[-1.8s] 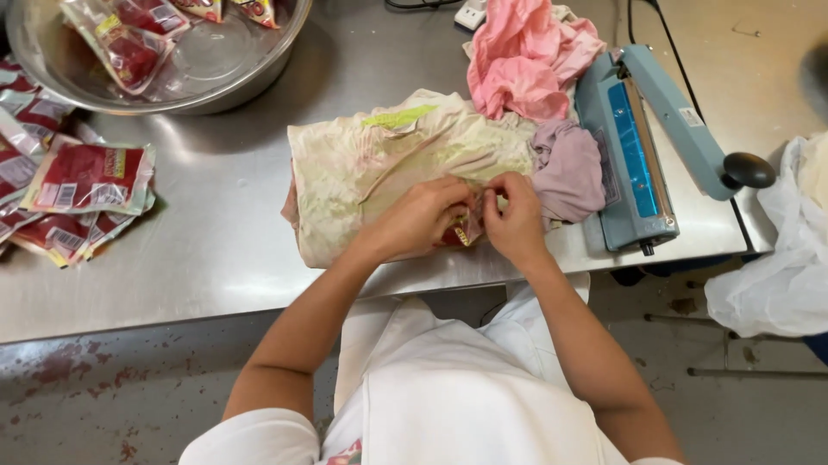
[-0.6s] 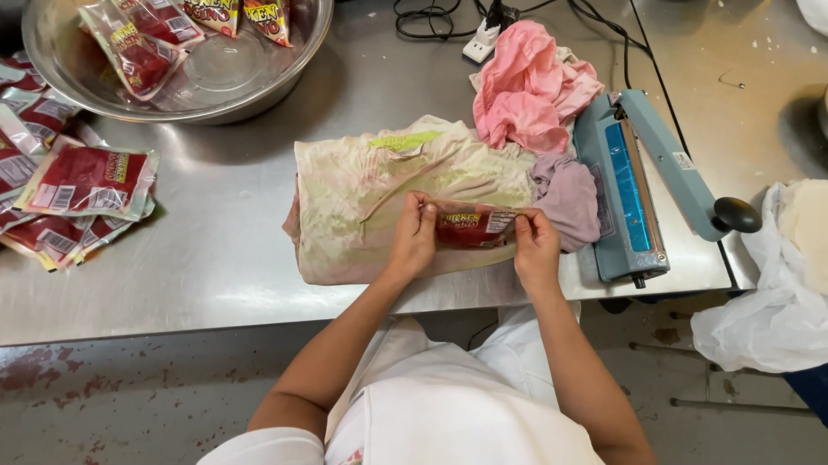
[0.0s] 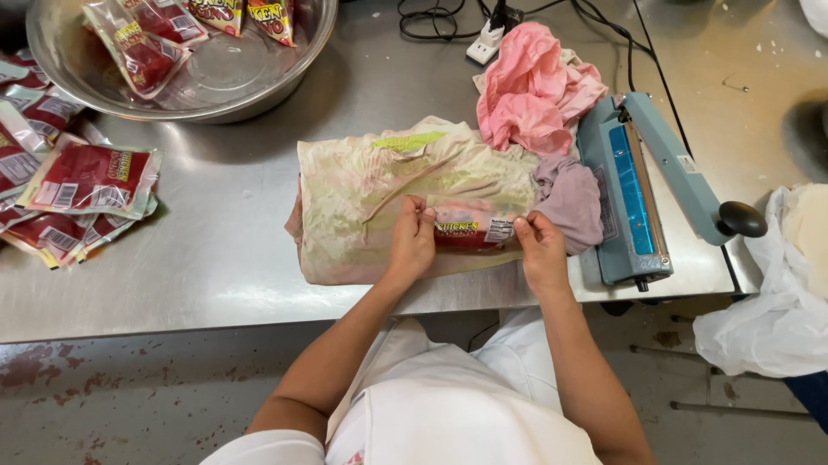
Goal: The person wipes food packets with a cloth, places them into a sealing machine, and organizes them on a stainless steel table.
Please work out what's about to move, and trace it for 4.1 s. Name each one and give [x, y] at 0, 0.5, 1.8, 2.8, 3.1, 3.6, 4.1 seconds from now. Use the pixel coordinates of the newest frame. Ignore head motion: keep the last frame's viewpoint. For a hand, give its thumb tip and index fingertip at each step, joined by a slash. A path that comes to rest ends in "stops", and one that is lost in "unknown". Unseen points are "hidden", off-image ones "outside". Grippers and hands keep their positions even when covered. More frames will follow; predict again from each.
red chicken tocino packet: [472, 226] [471, 221] hidden [475, 238] [466, 231] [510, 219] [623, 263]
lilac wiping cloth: [569, 200] [553, 200] [448, 250] [504, 131] [466, 159] stops
left hand: [424, 210]/[426, 210] [428, 209]/[430, 202] [425, 215]/[429, 229] [441, 218]/[438, 223] [443, 209]/[438, 211] [450, 197]/[456, 186] [590, 270]/[592, 262]
right hand: [516, 218]/[515, 229] [552, 191]/[564, 164] [453, 237]/[452, 220] [488, 192]/[525, 114] [482, 223]/[488, 226] [543, 221]/[538, 235] [672, 262]/[669, 261]

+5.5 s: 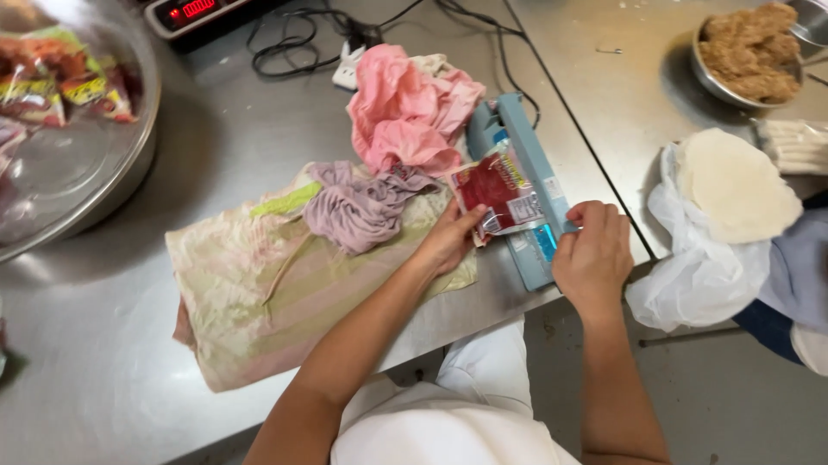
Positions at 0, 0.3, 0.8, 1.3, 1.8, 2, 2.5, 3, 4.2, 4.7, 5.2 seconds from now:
red chicken tocino packet: [495, 196] [500, 196] [495, 201] [493, 203] [494, 199] [496, 199] [485, 211] [357, 302] [357, 302] [353, 302] [362, 277]
lilac wiping cloth: [360, 205] [360, 205] [360, 205] [360, 205] [360, 205] [360, 205] [360, 205] [362, 207] [496, 216] [491, 226] [377, 252]
left hand: [488, 204]/[481, 193] [480, 197]/[480, 191] [491, 209]/[481, 192] [488, 211]/[482, 194] [487, 210]/[482, 191] [493, 207]/[483, 189] [471, 222]/[460, 196] [323, 227]/[316, 198] [467, 270]/[469, 231] [376, 318]/[373, 291] [319, 314]/[317, 316]
right hand: [576, 237]/[573, 224] [577, 237]/[574, 230] [578, 235]/[574, 235] [590, 234]/[575, 231] [588, 235]/[575, 241] [582, 232]/[574, 239] [597, 199]/[597, 195] [542, 298]/[520, 288] [492, 242]/[470, 233] [474, 243]/[486, 205] [330, 297]/[328, 282]

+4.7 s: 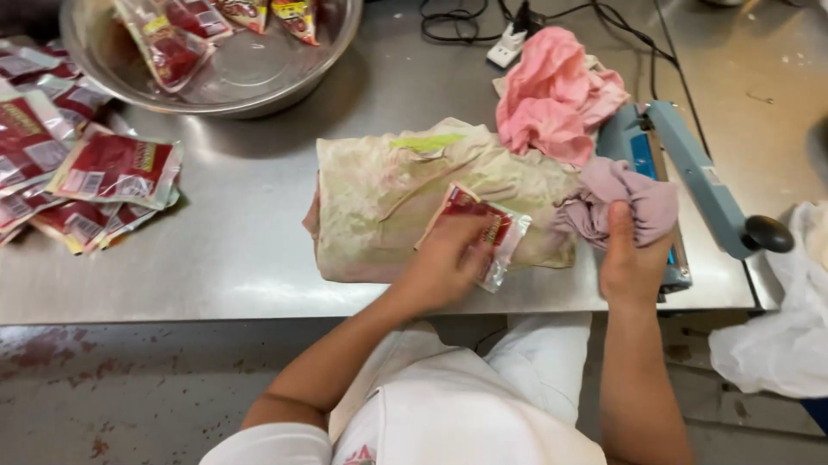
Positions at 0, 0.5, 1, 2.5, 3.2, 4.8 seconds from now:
red chicken tocino packet: [474, 232] [465, 227] [467, 228] [459, 223] [451, 219] [450, 222]
lilac wiping cloth: [618, 207] [484, 212] [476, 204] [540, 233] [537, 245] hidden
left hand: [492, 251]/[496, 228] [418, 248]/[414, 249] [417, 249]/[414, 251] [416, 217]/[407, 216] [473, 243]/[466, 248] [468, 250]/[465, 256]
right hand: [613, 207]/[629, 181] [435, 234]/[433, 223] [440, 225]/[438, 211] [523, 262]/[531, 246] [513, 267]/[522, 241] unknown

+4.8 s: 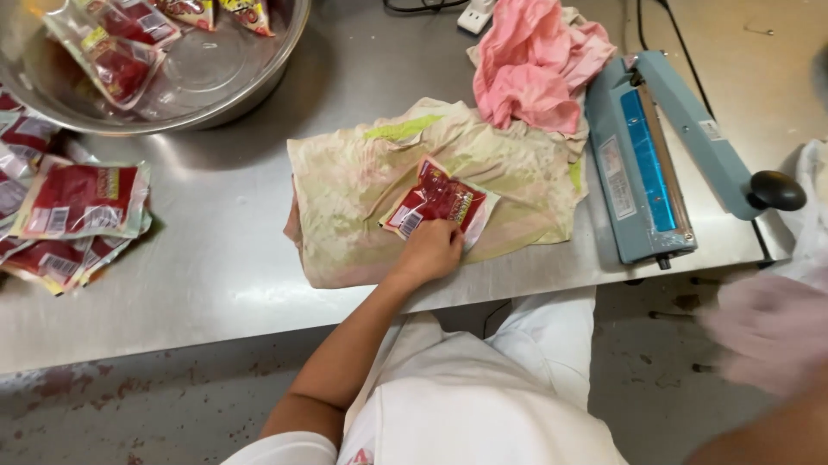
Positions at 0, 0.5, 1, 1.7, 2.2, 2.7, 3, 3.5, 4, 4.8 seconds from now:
red chicken tocino packet: [440, 207] [433, 208] [437, 213] [442, 208] [444, 194] [112, 190] [124, 176] stops
red chicken tocino packet: [109, 58] [109, 58] [109, 58] [109, 58] [109, 58] [109, 58] [109, 58] [89, 47] [66, 34] [479, 208]
lilac wiping cloth: hidden [494, 238] [505, 259] [509, 260] [513, 238] [511, 244] [509, 244] [514, 224] [547, 186] [566, 180]
left hand: [459, 238]/[457, 244] [455, 235]/[452, 237] [449, 272]/[445, 262] [450, 267]/[449, 273] [414, 232]/[412, 236] [73, 198]/[68, 209] [59, 73]/[45, 46] unknown

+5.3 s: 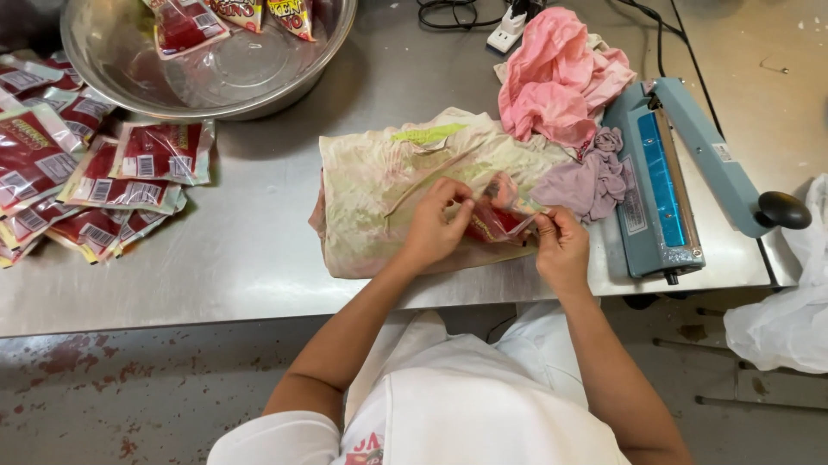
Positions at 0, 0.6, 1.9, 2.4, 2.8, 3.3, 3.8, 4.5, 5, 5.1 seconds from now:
red chicken tocino packet: [502, 214] [496, 227] [498, 217] [494, 221] [491, 224] [487, 228] [465, 224] [477, 216] [482, 211] [482, 220]
lilac wiping cloth: [586, 181] [586, 181] [627, 237] [449, 222] [483, 233] [528, 210] [494, 225] [562, 161] stops
left hand: [471, 201]/[472, 196] [446, 210]/[449, 210] [459, 191]/[457, 201] [453, 214]/[459, 213] [469, 211]/[466, 218] [467, 207]/[468, 210] [451, 200]/[448, 203] [434, 187]/[439, 188] [431, 186]/[436, 190] [434, 189]/[438, 195]
right hand: [542, 211]/[537, 221] [543, 221]/[537, 227] [655, 213]/[641, 176] [459, 240]/[454, 187] [501, 235]/[484, 215] [528, 245]/[522, 164] [514, 220]/[507, 194] [561, 192]/[550, 197] [526, 204]/[528, 202] [525, 215]/[526, 213]

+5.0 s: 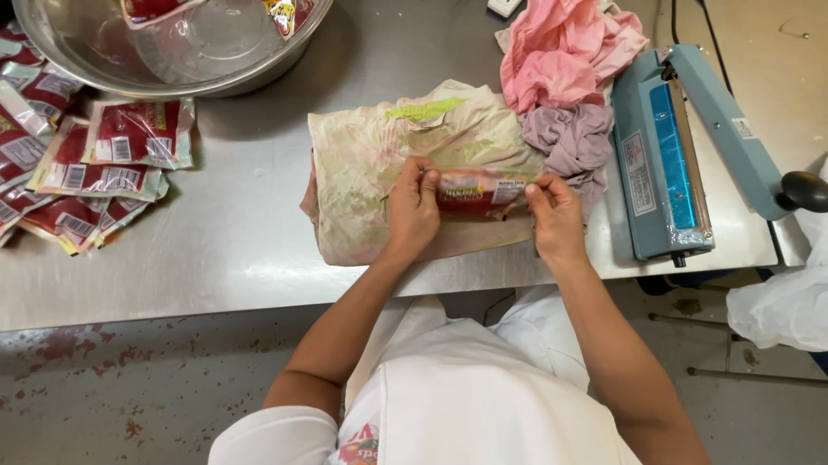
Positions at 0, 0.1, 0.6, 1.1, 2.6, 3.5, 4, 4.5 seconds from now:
red chicken tocino packet: [481, 195] [482, 205] [471, 210] [537, 207] [634, 149] [631, 156] [637, 152] [636, 151]
blue heat sealer lever with black knob: [730, 130] [730, 130] [730, 130] [730, 130] [716, 114] [713, 112] [719, 120] [723, 118]
left hand: [428, 170]/[434, 175] [431, 174]/[436, 180] [430, 194]/[434, 196] [481, 212]/[496, 202] [612, 165]/[596, 141] [621, 153]/[612, 146] [621, 155]/[612, 144] [611, 139]/[616, 147]
right hand: [528, 187]/[530, 185] [526, 198]/[527, 196] [493, 196]/[493, 183] [576, 188]/[576, 191] [737, 195]/[738, 169] [736, 208]/[743, 191] [739, 199]/[743, 181] [734, 208]/[740, 193]

